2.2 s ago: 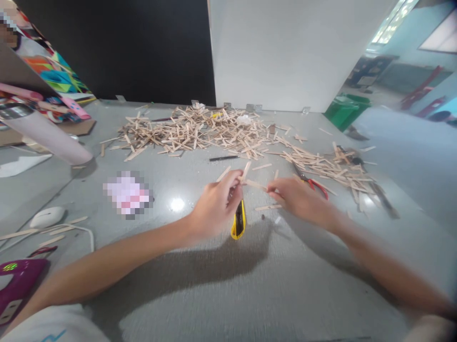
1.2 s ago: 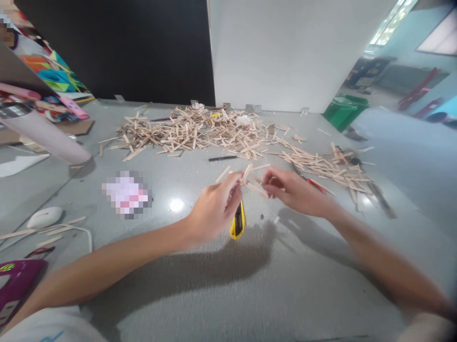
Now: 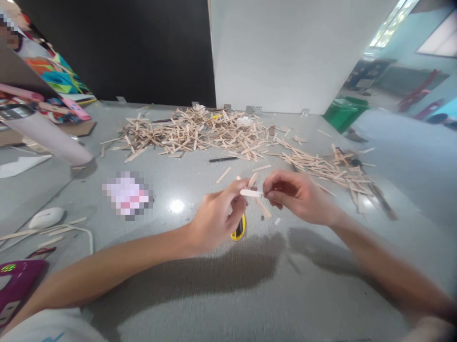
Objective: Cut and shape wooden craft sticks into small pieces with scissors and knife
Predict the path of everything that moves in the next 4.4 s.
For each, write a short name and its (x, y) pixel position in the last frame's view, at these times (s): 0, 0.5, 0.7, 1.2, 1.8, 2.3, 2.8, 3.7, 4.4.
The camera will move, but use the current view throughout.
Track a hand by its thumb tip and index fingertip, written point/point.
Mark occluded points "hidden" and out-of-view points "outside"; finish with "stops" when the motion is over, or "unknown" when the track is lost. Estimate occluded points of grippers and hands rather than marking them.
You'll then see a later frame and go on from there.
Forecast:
notched wooden craft stick: (261, 206) (265, 206) (265, 205) (265, 206) (264, 208) (264, 200) (258, 194) (253, 191) (255, 190)
notched wooden craft stick: (252, 193) (247, 198) (246, 197) (245, 199) (246, 202) (247, 196) (246, 191) stops
left hand: (242, 199)/(251, 188) (242, 202)/(254, 193) (243, 201)/(254, 189) (242, 202)/(254, 191) (240, 202)/(253, 193) (239, 199)/(253, 187) (237, 196)/(247, 177) (245, 200)/(253, 178) (245, 197)/(249, 182)
right hand: (262, 193)/(266, 196) (260, 196)/(259, 197) (259, 197)/(258, 199) (262, 196)/(261, 200) (261, 197)/(257, 201) (259, 193)/(254, 192) (265, 196)/(266, 195) (265, 196)/(278, 213) (264, 193)/(278, 211)

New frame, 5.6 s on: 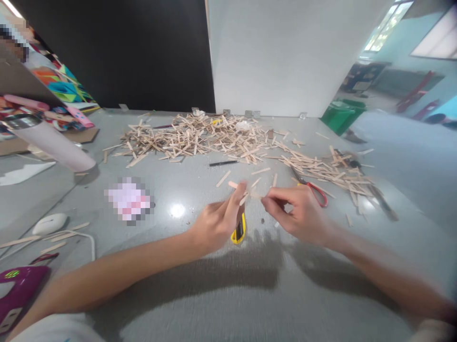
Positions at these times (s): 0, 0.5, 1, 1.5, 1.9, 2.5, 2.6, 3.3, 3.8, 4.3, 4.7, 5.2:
notched wooden craft stick: (252, 186) (252, 186) (251, 187) (254, 184) (254, 184) (252, 187) (252, 187) (250, 190) (244, 179) (228, 167) (233, 174) (231, 183)
notched wooden craft stick: (249, 192) (249, 191) (248, 188) (247, 185) (246, 185) (249, 190) (249, 190) (246, 190) (250, 197) (247, 190) (247, 188) (253, 183)
notched wooden craft stick: (245, 198) (244, 195) (245, 194) (250, 197) (251, 196) (246, 192) (247, 192) (243, 198) (247, 200) (251, 194) (250, 187) (258, 182)
left hand: (239, 204)/(250, 182) (239, 203)/(246, 181) (241, 196)/(244, 174) (254, 194)/(252, 203) (256, 195)/(253, 202) (240, 197)/(250, 183) (241, 199)/(249, 185) (238, 200)/(246, 186) (230, 197)/(241, 183) (232, 179)/(238, 181) (256, 197)/(251, 179) (243, 191)/(243, 179)
right hand: (264, 200)/(282, 216) (263, 200)/(280, 216) (258, 203)/(265, 219) (259, 202)/(266, 220) (264, 199)/(271, 215) (264, 201)/(275, 218) (263, 203)/(275, 220) (258, 205)/(273, 222) (260, 213)/(279, 229) (265, 208)/(280, 225) (262, 203)/(276, 219) (262, 199)/(280, 215)

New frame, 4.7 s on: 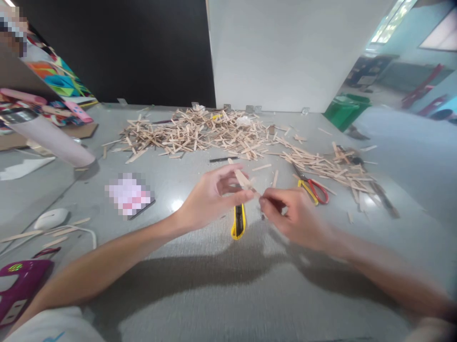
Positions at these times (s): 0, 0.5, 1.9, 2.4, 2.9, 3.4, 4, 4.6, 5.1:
notched wooden craft stick: (233, 170) (232, 179) (221, 170) (236, 183) (238, 175) (240, 177) (243, 180) (246, 173) (252, 177)
notched wooden craft stick: (247, 184) (254, 180) (273, 172) (284, 150) (263, 178) (258, 184) (261, 182) (265, 184) (253, 185)
notched wooden craft stick: (250, 183) (258, 179) (273, 181) (266, 182) (267, 184) (263, 187) (265, 196) (270, 188) (265, 190)
left hand: (256, 193)/(251, 176) (243, 187)/(243, 175) (238, 175)/(236, 172) (249, 192)/(250, 188) (242, 193)/(248, 169) (248, 196)/(244, 157) (252, 201)/(248, 161) (246, 201)/(259, 197) (249, 205)/(262, 198)
right hand: (262, 200)/(276, 216) (263, 196)/(280, 212) (285, 187)/(273, 179) (294, 178)/(276, 173) (288, 182)/(282, 182) (282, 190)/(276, 192) (282, 186)/(277, 189) (279, 184)/(277, 189) (269, 191)/(265, 190)

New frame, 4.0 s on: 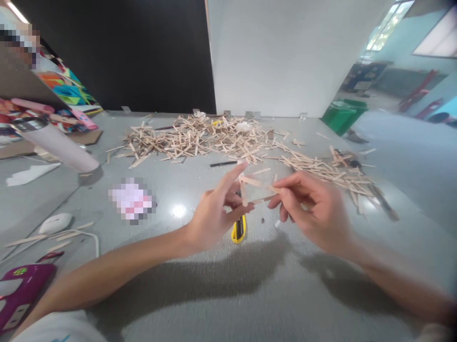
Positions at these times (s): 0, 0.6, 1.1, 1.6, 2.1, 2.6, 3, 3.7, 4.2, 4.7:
notched wooden craft stick: (242, 184) (246, 177) (251, 181) (247, 175) (247, 176) (257, 184) (261, 187) (263, 188) (276, 204) (273, 195)
notched wooden craft stick: (259, 185) (264, 187) (253, 189) (252, 185) (252, 185) (262, 196) (264, 201) (264, 202) (272, 222) (261, 197)
notched wooden craft stick: (264, 199) (268, 191) (264, 193) (269, 186) (281, 156) (269, 170) (275, 165) (271, 169) (261, 207) (256, 186)
left hand: (251, 205)/(247, 166) (246, 204)/(258, 201) (248, 208)/(261, 201) (250, 201)/(259, 191) (246, 197)/(255, 194) (247, 207)/(266, 202) (246, 210)/(270, 203) (247, 210)/(272, 205) (250, 220)/(273, 222) (244, 195)/(241, 184)
right hand: (279, 189)/(275, 192) (277, 187)/(275, 193) (267, 194)/(264, 193) (276, 184)/(269, 181) (293, 160)/(290, 173) (280, 171)/(277, 185) (285, 173)/(281, 185) (280, 179)/(280, 193) (270, 200)/(275, 215) (267, 191)/(269, 204)

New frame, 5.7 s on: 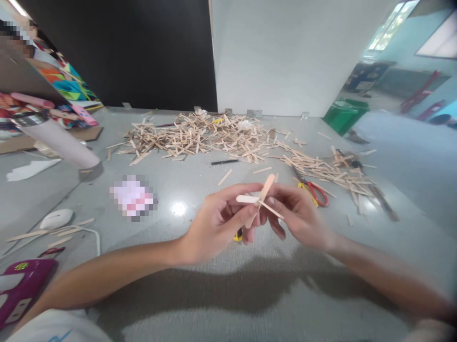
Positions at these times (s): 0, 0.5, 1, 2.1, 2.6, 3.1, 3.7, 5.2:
yellow utility knife: (239, 234) (239, 234) (239, 234) (239, 234) (239, 234) (239, 234) (239, 234) (212, 208)
notched wooden craft stick: (268, 207) (269, 205) (266, 206) (249, 193) (247, 193) (227, 170) hidden (185, 170)
notched wooden craft stick: (261, 199) (261, 199) (259, 197) (251, 189) (248, 190) (226, 172) hidden (184, 171)
notched wooden craft stick: (250, 199) (252, 199) (252, 199) (246, 188) (248, 192) (227, 170) hidden (186, 174)
plain wooden craft stick: (225, 177) (225, 177) (225, 177) (225, 177) (225, 177) (225, 177) (225, 177) (228, 200)
plain wooden craft stick: (262, 170) (262, 170) (262, 170) (262, 170) (262, 170) (262, 170) (262, 170) (270, 201)
left hand: (261, 208)/(266, 190) (261, 207)/(266, 189) (260, 205)/(268, 186) (248, 198)/(254, 178) (241, 181)/(246, 178) (219, 164)/(221, 167) (203, 164)/(204, 165) (215, 202)/(215, 207)
right hand: (262, 200)/(261, 213) (263, 196)/(264, 211) (260, 200)/(259, 209) (261, 185)/(253, 185) (260, 196)/(249, 195) (260, 189)/(255, 175) (266, 196)/(263, 189) (275, 199)/(270, 201)

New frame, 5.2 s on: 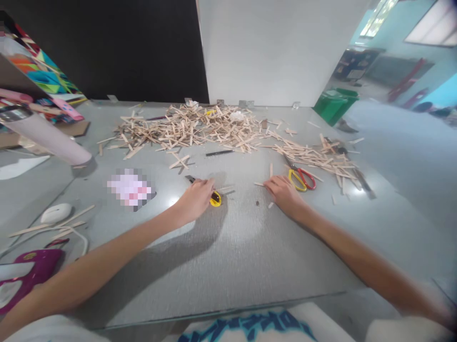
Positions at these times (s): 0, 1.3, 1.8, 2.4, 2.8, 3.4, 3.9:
yellow utility knife: (208, 194) (210, 181) (206, 182) (202, 187) stops
black pen: (219, 153) (219, 153) (219, 153) (219, 153) (219, 153) (219, 153) (235, 162)
plain wooden craft stick: (224, 187) (230, 194) (230, 194) (237, 204) stops
left hand: (211, 190)/(211, 196) (220, 192)/(220, 197) (219, 194)/(219, 197) (226, 204)/(224, 210) (210, 185)/(212, 185) (213, 154)/(210, 148) (226, 166)/(224, 165)
right hand: (267, 186)/(263, 188) (266, 188)/(262, 187) (268, 186)/(264, 186) (269, 185)/(264, 184) (269, 185)/(265, 185) (269, 185)/(264, 183) (269, 185)/(264, 173)

